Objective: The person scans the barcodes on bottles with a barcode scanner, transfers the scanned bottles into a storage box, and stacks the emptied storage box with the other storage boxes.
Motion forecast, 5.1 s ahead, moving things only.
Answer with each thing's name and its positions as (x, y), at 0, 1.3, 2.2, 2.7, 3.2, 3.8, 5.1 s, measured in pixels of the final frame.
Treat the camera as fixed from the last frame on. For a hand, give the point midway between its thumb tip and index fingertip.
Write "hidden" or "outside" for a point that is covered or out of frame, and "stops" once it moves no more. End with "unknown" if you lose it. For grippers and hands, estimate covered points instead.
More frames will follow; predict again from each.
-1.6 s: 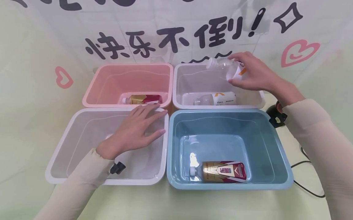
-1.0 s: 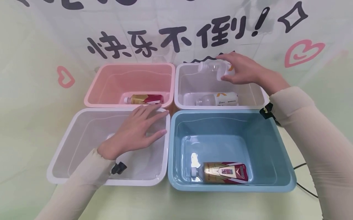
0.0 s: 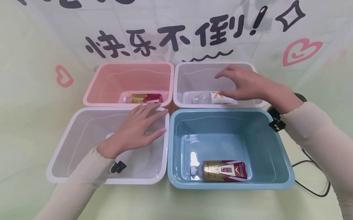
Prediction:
bottle with gold and red label: (221, 170) (221, 170) (221, 170) (221, 170) (220, 171) (218, 165) (224, 140)
right hand: (213, 86) (203, 131) (196, 156) (196, 165) (202, 172) (203, 166) (209, 140)

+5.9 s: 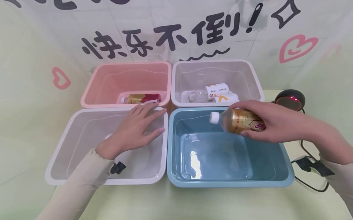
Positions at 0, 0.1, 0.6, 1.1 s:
bottle with gold and red label: (242, 122) (249, 118) (278, 115) (292, 119)
right hand: (231, 124) (238, 120) (267, 114) (285, 112)

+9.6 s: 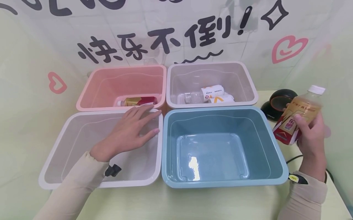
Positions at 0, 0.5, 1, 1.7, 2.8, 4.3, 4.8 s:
bottle with gold and red label: (298, 116) (298, 116) (297, 115) (293, 114) (289, 111) (284, 102) (279, 93)
right hand: (293, 107) (294, 107) (295, 106) (289, 106) (285, 105) (280, 96) (275, 86)

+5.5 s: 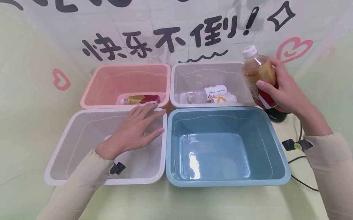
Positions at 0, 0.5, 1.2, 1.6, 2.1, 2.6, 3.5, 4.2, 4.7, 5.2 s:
bottle with gold and red label: (261, 78) (240, 73) (214, 71) (197, 69) (178, 68) (153, 74) (134, 93) (139, 95) stops
right hand: (254, 74) (232, 71) (207, 69) (191, 68) (169, 66) (143, 72) (124, 79) (162, 83) (187, 89) (202, 96)

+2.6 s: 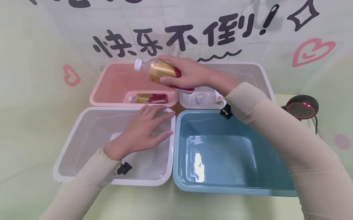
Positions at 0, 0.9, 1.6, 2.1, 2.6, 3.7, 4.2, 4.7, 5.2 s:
bottle with gold and red label: (163, 73) (143, 92) (148, 94) stops
right hand: (154, 71) (134, 77) (172, 82) (198, 89) (214, 98) (253, 119) (269, 129) (276, 130) (278, 135)

